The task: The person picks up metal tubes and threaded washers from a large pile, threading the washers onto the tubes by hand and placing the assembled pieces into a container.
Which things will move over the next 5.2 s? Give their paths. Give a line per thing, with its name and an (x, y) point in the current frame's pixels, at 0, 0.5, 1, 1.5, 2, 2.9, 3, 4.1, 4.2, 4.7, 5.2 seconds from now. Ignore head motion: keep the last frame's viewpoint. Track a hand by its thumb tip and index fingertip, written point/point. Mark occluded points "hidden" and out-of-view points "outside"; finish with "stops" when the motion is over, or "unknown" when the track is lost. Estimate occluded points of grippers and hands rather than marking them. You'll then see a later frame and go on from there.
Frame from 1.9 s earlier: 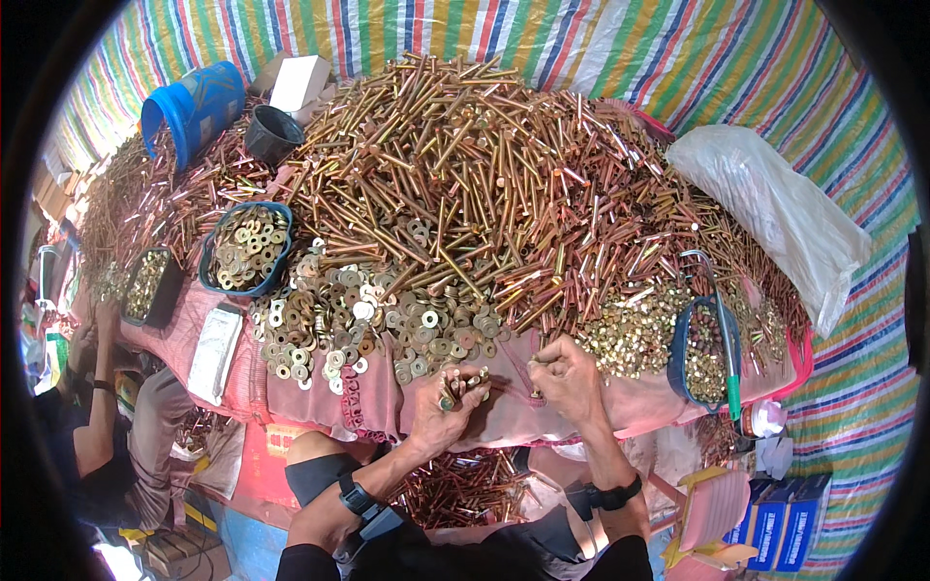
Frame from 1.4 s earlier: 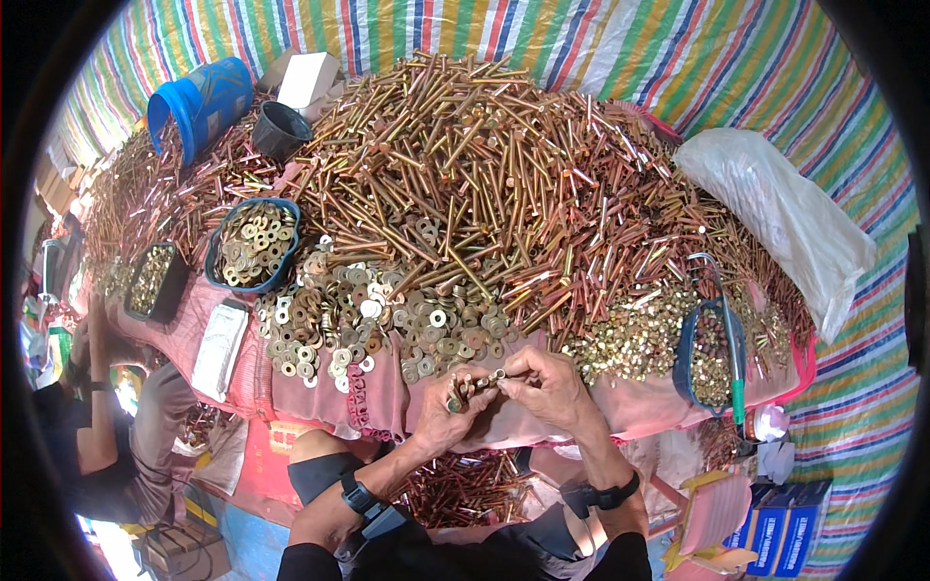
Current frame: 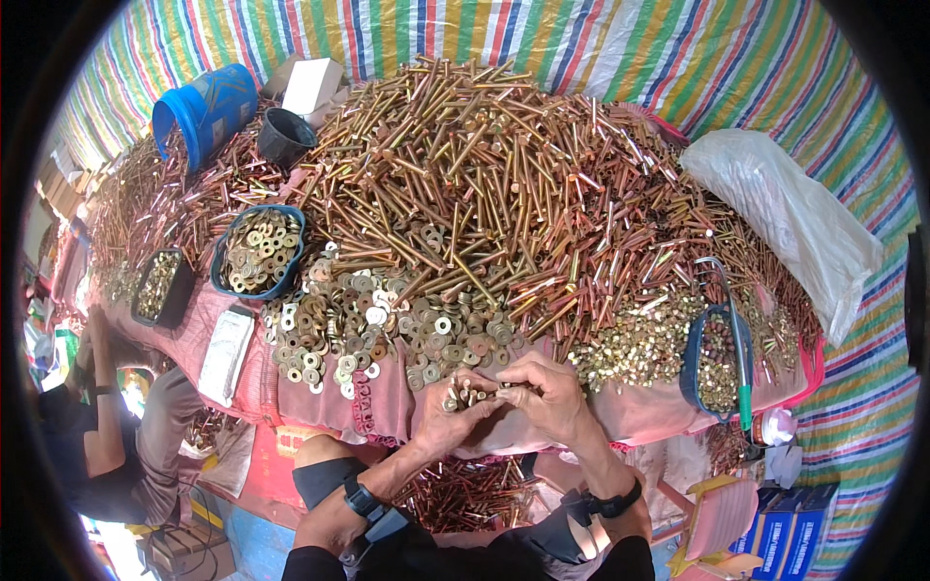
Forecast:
flat metal washer: hidden hidden hidden hidden hidden hidden hidden (520, 364) (514, 367) (504, 375) hidden
left hand: (497, 402)/(498, 391) (496, 405)/(498, 395) (495, 404)/(495, 393) (494, 399)/(496, 393) (496, 409)/(493, 396) (479, 380)/(480, 370) (480, 381)/(482, 371) (499, 396)/(495, 386) (499, 393)/(493, 387) (498, 395)/(490, 391) (499, 400)/(490, 399)
right hand: (499, 395)/(503, 378) (495, 402)/(504, 380) (492, 400)/(504, 383) (518, 388)/(525, 379) (469, 424)/(465, 403) (510, 379)/(510, 375) (516, 370)/(518, 366) (523, 361)/(520, 379) (515, 366)/(515, 382) (516, 371)/(517, 376) (540, 336)/(523, 319)

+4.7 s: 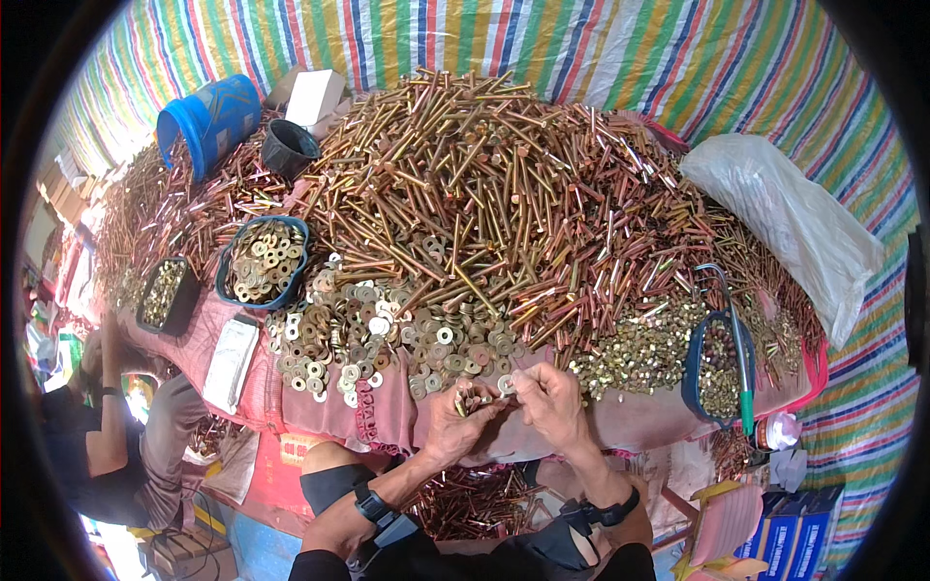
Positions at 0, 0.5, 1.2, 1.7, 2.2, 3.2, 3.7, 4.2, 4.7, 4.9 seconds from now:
copper-coloured metal tube: hidden hidden (528, 379) (490, 393) hidden hidden hidden hidden hidden hidden
left hand: (500, 404)/(492, 399) (501, 409)/(492, 408) (500, 410)/(493, 406) (496, 412)/(487, 401) (492, 407)/(492, 388) (491, 406)/(488, 379) (493, 408)/(497, 383) stops
right hand: (517, 379)/(518, 385) (541, 345)/(525, 329) (536, 367)/(543, 357) (490, 405)/(486, 392) (574, 351)/(571, 350) (563, 369)/(568, 370) (599, 358)/(603, 356) (571, 414)/(575, 398) (563, 393)/(566, 382) (529, 398)/(531, 386)

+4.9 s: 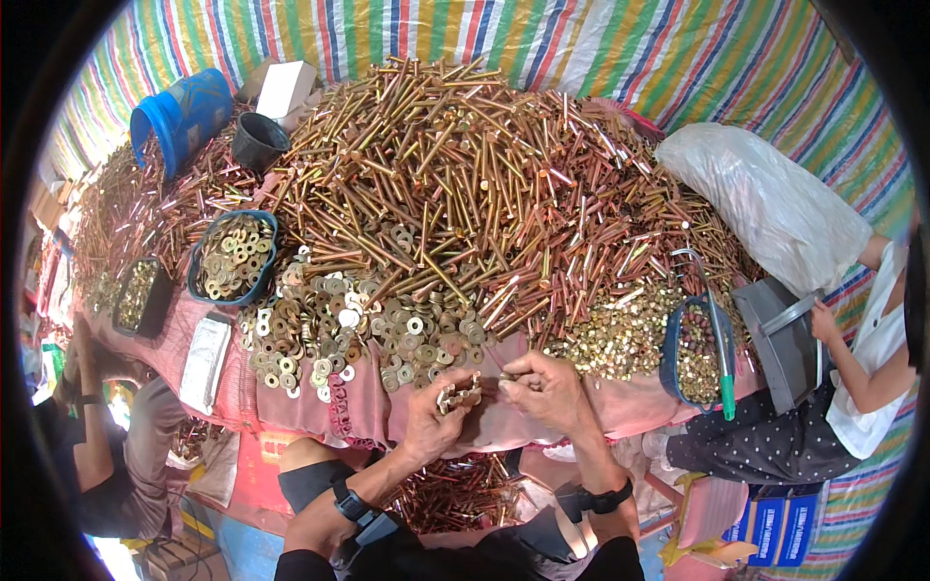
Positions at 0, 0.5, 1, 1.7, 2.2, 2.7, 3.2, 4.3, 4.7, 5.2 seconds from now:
left hand: (466, 400)/(471, 375) (467, 402)/(476, 379) (471, 403)/(478, 383) (466, 401)/(470, 387) (466, 399)/(471, 385) (473, 399)/(476, 387) (471, 403)/(472, 392) (474, 401)/(476, 392) (472, 404)/(474, 395) (464, 398)/(463, 388)
right hand: (504, 387)/(505, 375) (487, 384)/(480, 365) (484, 389)/(489, 367) (474, 388)/(479, 371) (479, 387)/(480, 371) (483, 391)/(487, 374) (474, 398)/(486, 377) (480, 396)/(489, 378) (477, 397)/(480, 382) (712, 353)/(728, 351)

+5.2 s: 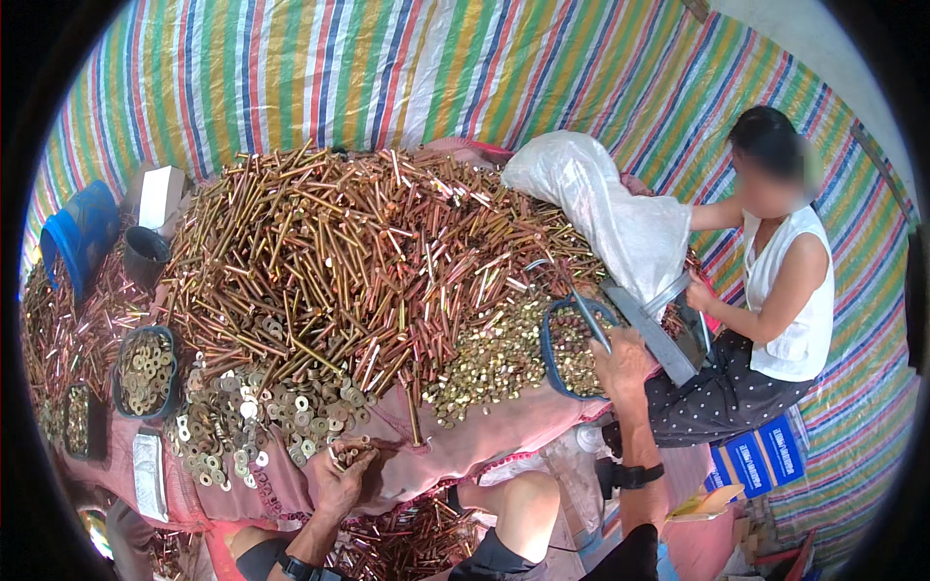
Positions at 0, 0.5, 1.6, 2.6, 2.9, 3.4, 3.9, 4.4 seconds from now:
green-handled metal hand rake: (589, 320) (640, 291) (677, 290) (721, 272) stops
right hand: (594, 345)/(611, 338) (641, 330)/(649, 334) (671, 323)/(672, 331) (520, 435)/(522, 425) (499, 446)/(499, 438) (470, 468)/(468, 462) (461, 473)/(458, 464) (460, 474)/(458, 466)

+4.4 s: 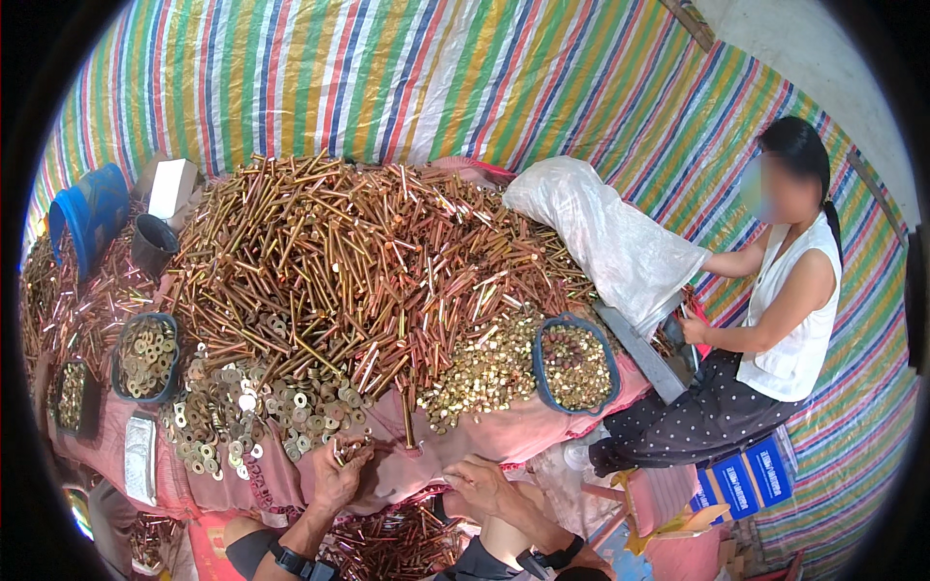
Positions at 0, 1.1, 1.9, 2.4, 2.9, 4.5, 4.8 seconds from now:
right hand: (449, 480)/(447, 472) (448, 478)/(446, 471) (443, 482)/(442, 475) (397, 439)/(390, 416) (370, 446)/(373, 432) (369, 451)/(370, 437) (367, 449)/(358, 432)

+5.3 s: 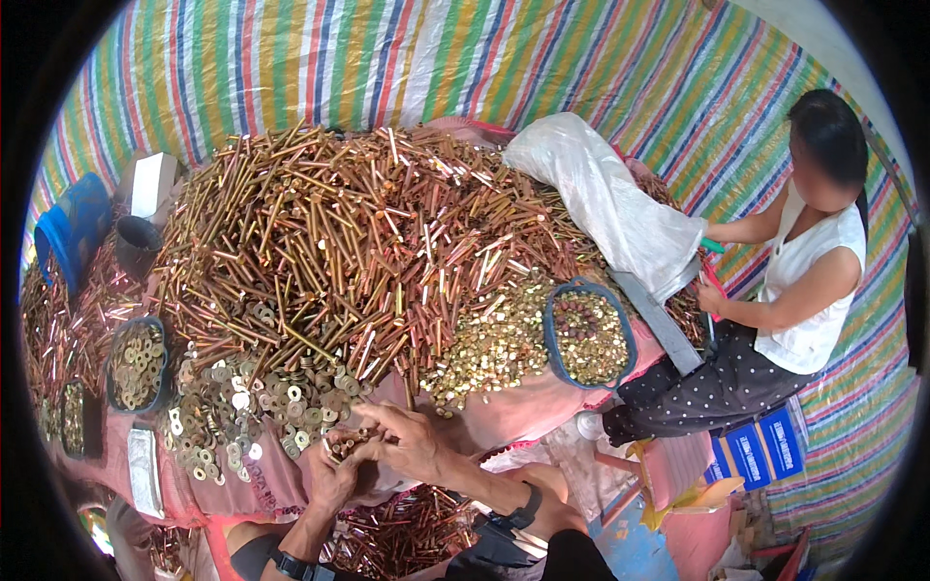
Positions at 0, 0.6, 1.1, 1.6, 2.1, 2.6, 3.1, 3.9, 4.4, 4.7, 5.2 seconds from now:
left hand: (365, 447)/(361, 439) (371, 448)/(370, 438) (370, 446)/(368, 435) (368, 438)/(359, 418) (373, 444)/(365, 434) (366, 444)/(362, 435) (374, 441)/(364, 438) (370, 442)/(361, 435) stops
right hand: (362, 445)/(360, 423) (365, 446)/(373, 426) (389, 412)/(398, 407) (374, 408)/(371, 402) (375, 419)/(379, 428) (422, 381)/(434, 377) (410, 382)/(415, 382) (366, 437)/(359, 402) (391, 419)/(393, 404) (430, 379)/(436, 373) (425, 384)/(427, 371)

